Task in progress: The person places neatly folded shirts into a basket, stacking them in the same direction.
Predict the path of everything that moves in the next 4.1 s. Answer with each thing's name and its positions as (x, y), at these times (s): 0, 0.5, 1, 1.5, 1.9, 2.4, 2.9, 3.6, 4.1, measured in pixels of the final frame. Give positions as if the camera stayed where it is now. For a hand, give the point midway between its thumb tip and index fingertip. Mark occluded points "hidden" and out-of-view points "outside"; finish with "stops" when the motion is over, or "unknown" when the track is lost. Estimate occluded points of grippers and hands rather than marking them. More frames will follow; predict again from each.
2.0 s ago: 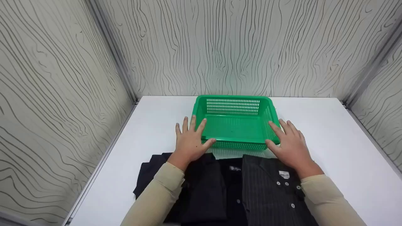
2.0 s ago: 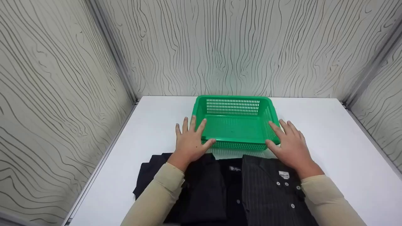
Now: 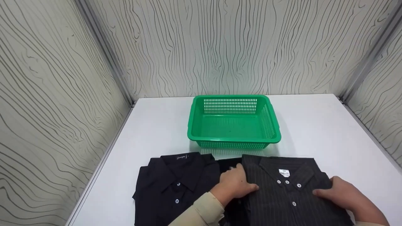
dark gray pinstriped folded shirt: (293, 198) (293, 198) (294, 197) (296, 190) (292, 188) (279, 173) (258, 159) (241, 139) (235, 125)
left hand: (253, 180) (255, 187) (266, 183) (265, 174) (258, 170) (239, 155) (220, 144) (207, 129) (208, 123)
right hand: (324, 194) (316, 197) (318, 187) (323, 178) (320, 172) (313, 159) (295, 148) (276, 133) (269, 120)

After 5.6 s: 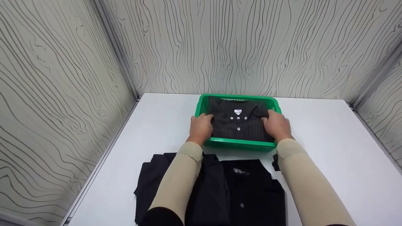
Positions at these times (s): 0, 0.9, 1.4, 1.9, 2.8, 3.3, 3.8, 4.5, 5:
dark navy folded shirt: (199, 193) (199, 193) (199, 193) (199, 193) (199, 193) (180, 205) (180, 206) (182, 200) (193, 199)
left hand: (216, 124) (216, 124) (216, 120) (193, 134) (155, 177) (162, 183) (163, 179) (161, 172) (170, 165)
right hand: (270, 120) (267, 120) (268, 117) (250, 138) (221, 191) (220, 191) (217, 185) (218, 178) (230, 173)

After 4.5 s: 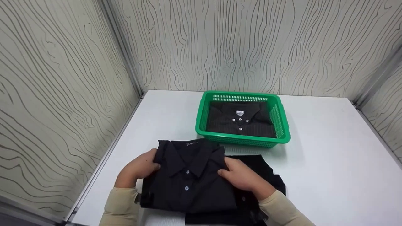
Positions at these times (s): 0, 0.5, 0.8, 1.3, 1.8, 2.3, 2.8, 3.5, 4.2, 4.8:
dark navy folded shirt: (188, 180) (198, 174) (209, 165) (227, 146) (237, 129) (243, 114) (243, 106) (240, 117) (239, 121) (239, 121)
left hand: (165, 165) (174, 158) (182, 151) (196, 139) (204, 122) (209, 106) (211, 97) (214, 107) (215, 112) (215, 111)
right hand: (221, 172) (233, 167) (244, 159) (263, 142) (274, 130) (279, 116) (278, 108) (274, 120) (274, 118) (278, 113)

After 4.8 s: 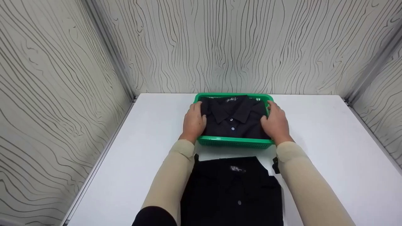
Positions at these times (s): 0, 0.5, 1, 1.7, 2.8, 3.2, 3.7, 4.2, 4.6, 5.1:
black folded shirt: (233, 196) (233, 196) (233, 196) (233, 196) (231, 200) (232, 196) (237, 185) (238, 163) (239, 141) (235, 122)
left hand: (208, 113) (210, 120) (199, 142) (201, 185) (208, 185) (209, 181) (207, 166) (206, 147) (204, 129) (202, 111)
right hand: (271, 114) (283, 111) (286, 136) (271, 186) (261, 186) (268, 180) (277, 170) (282, 151) (282, 131) (278, 115)

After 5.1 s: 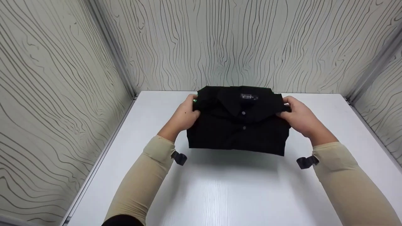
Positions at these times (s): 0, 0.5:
black folded shirt: (239, 121) (240, 113)
left hand: (204, 109) (207, 99)
right hand: (280, 113) (280, 105)

